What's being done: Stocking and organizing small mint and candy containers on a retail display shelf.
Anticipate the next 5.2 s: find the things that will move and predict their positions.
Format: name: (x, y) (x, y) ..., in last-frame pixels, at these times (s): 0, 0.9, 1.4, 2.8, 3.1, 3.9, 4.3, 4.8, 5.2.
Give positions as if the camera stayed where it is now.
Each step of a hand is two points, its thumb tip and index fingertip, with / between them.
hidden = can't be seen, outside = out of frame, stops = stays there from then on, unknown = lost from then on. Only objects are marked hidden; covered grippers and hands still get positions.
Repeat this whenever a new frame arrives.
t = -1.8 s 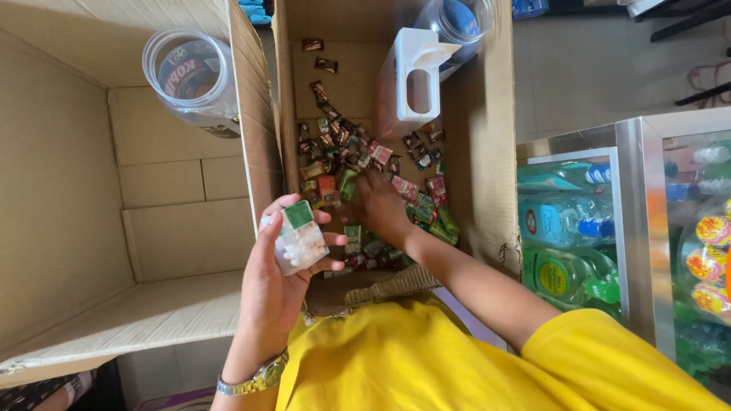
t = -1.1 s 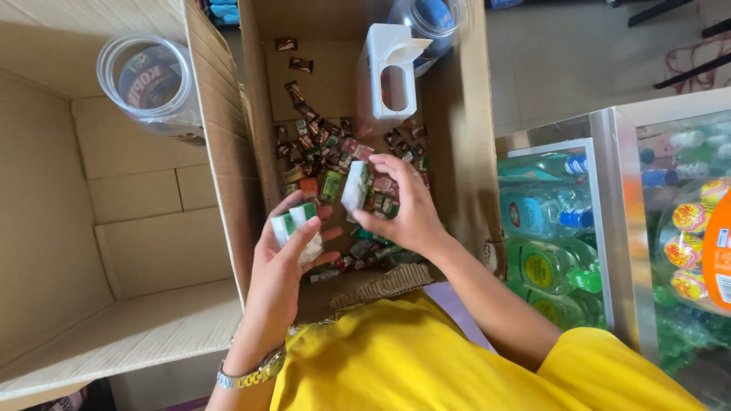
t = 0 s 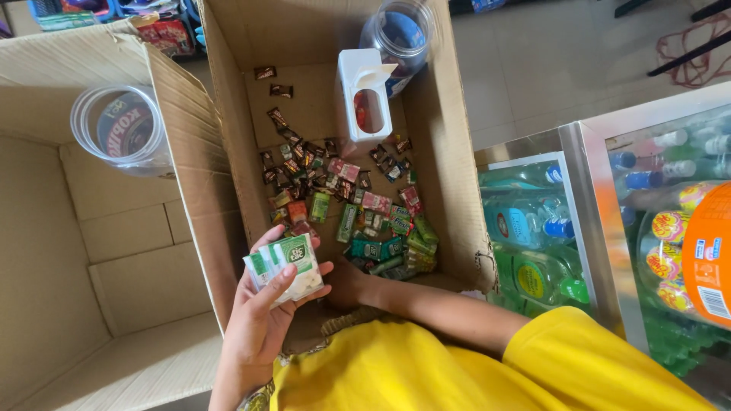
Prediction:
white Tic Tac box with green label: (260, 274) (290, 277) (282, 287) outside outside outside outside outside outside
white Tic Tac box with green label: (278, 269) (310, 271) (296, 286) outside outside outside outside outside outside
white Tic Tac box with green label: (299, 266) (329, 267) (313, 284) outside outside outside outside outside outside
white Tic Tac box with green label: hidden (354, 249) (339, 291) outside outside outside outside hidden hidden
teal Tic Tac box: (365, 249) hidden hidden outside outside outside outside outside outside
teal Tic Tac box: (391, 249) hidden hidden outside outside outside outside hidden hidden
left hand: (290, 267)/(282, 226) (295, 284)/(311, 232) (324, 286)/(307, 246) outside outside outside outside outside unknown
right hand: (314, 290)/(309, 286) (361, 238)/(338, 230) (373, 256)/(400, 235) outside outside outside outside outside outside

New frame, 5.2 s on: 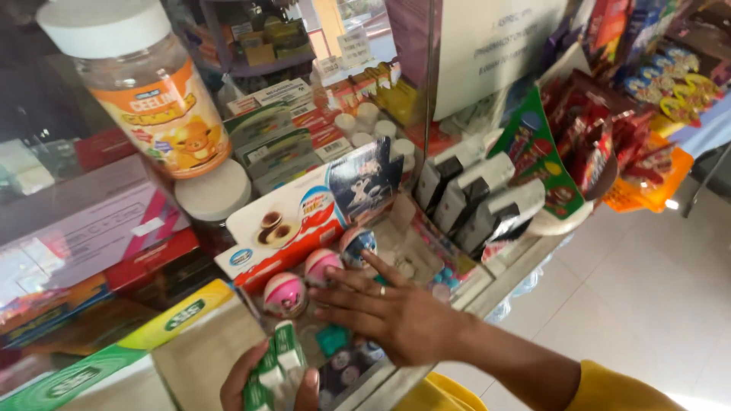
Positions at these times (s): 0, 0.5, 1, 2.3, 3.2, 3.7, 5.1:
white Tic Tac box with green label: outside (245, 408) outside outside hidden hidden outside
white Tic Tac box with green label: outside (266, 376) (238, 400) outside hidden hidden outside
teal Tic Tac box: (333, 339) (333, 339) (333, 339) (329, 364) (327, 362) (338, 362) (331, 385)
green Tic Tac display tray: (86, 390) (86, 390) (86, 390) (86, 390) outside outside outside
right hand: (365, 333)/(320, 309) (365, 357)/(312, 350) (315, 392)/(281, 368) (317, 387)/(296, 374) (305, 386)/(294, 368) (319, 386)/(303, 356) (306, 396)/(292, 385)

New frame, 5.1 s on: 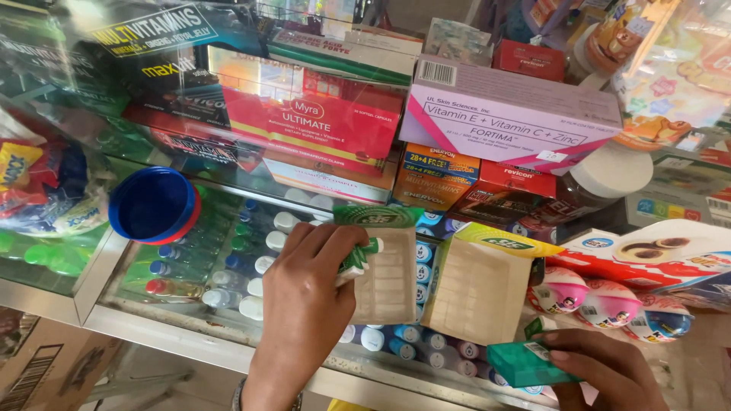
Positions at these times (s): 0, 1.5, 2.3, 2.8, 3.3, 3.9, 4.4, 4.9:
white Tic Tac box with green label: (348, 267) hidden hidden (310, 249) (298, 265) (294, 287) (333, 281) (249, 260)
white Tic Tac box with green label: (356, 258) hidden hidden (333, 245) (334, 246) (334, 262) (383, 265) (387, 254)
white Tic Tac box with green label: (368, 247) (375, 234) (372, 238) (372, 226) stops
teal Tic Tac box: (528, 363) (502, 362) (499, 362) (498, 362) (504, 346) (480, 250) (472, 253) (472, 253)
left hand: (342, 277)/(363, 238) (365, 257)/(380, 230) (351, 251)/(380, 228) (360, 236)/(343, 214) (336, 274)/(310, 206) (341, 284)/(314, 235) (367, 276)/(368, 243) (273, 263)/(283, 226)
right hand: (551, 365)/(564, 351) (530, 368)/(530, 350) (526, 369)/(525, 347) (523, 370)/(522, 349) (549, 354)/(552, 339) (489, 259)/(496, 234) (433, 288)/(450, 230) (374, 269)/(385, 230)

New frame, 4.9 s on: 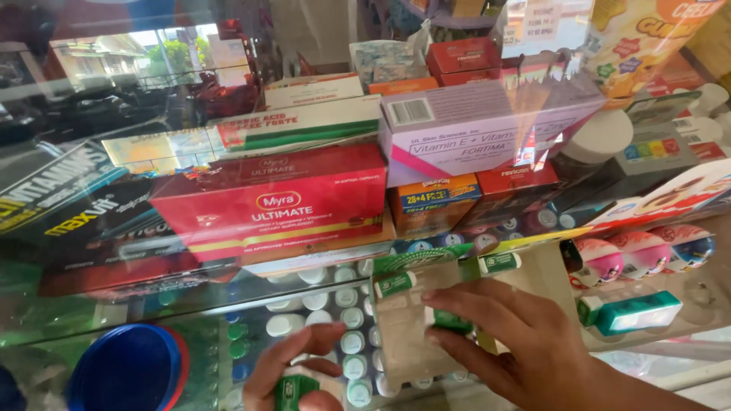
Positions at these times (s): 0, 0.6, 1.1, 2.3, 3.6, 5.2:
white Tic Tac box with green label: (296, 393) (327, 363) (346, 357) hidden (428, 345) hidden
white Tic Tac box with green label: (449, 320) (430, 323) (405, 308) (394, 302) stops
left hand: (328, 384)/(312, 330) (353, 333)/(332, 318) (371, 341)/(344, 316) (427, 401)/(378, 337) (421, 380)/(418, 329) unknown
right hand: (437, 339)/(437, 295) (440, 361)/(430, 318) (409, 334)/(403, 306) (455, 401)/(440, 355) (438, 375)/(427, 347) (662, 326)/(670, 277)

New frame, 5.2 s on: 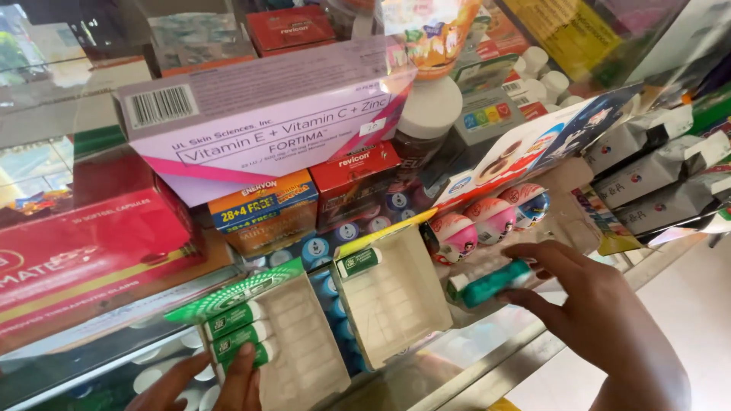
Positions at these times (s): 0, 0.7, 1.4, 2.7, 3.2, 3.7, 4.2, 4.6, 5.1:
white Tic Tac box with green label: (458, 287) hidden hidden (445, 314) outside outside outside outside outside
teal Tic Tac box: (496, 283) (371, 295) (371, 282) (372, 300) stops
green Tic Tac display tray: (280, 342) (280, 342) (280, 342) (280, 342) (260, 389) (285, 364) (274, 358) outside outside
right hand: (508, 296)/(510, 247) (389, 305)/(385, 281) (400, 298)/(373, 286) (425, 355)/(410, 301) outside outside/(241, 405) outside outside outside

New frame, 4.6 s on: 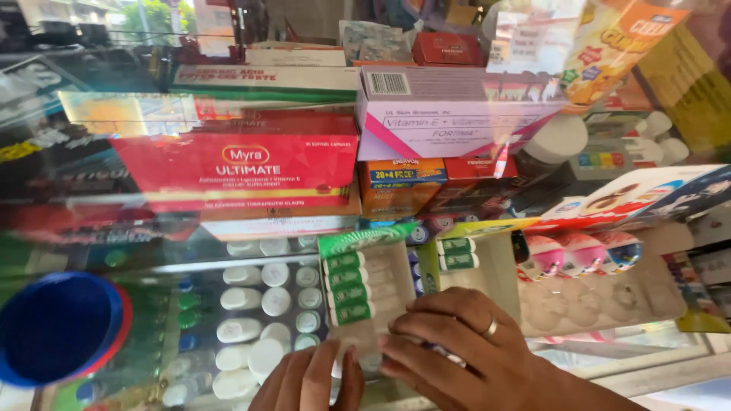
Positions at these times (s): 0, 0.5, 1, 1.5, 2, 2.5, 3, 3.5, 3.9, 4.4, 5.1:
right hand: (381, 361)/(384, 341) outside outside outside outside outside outside outside outside outside outside

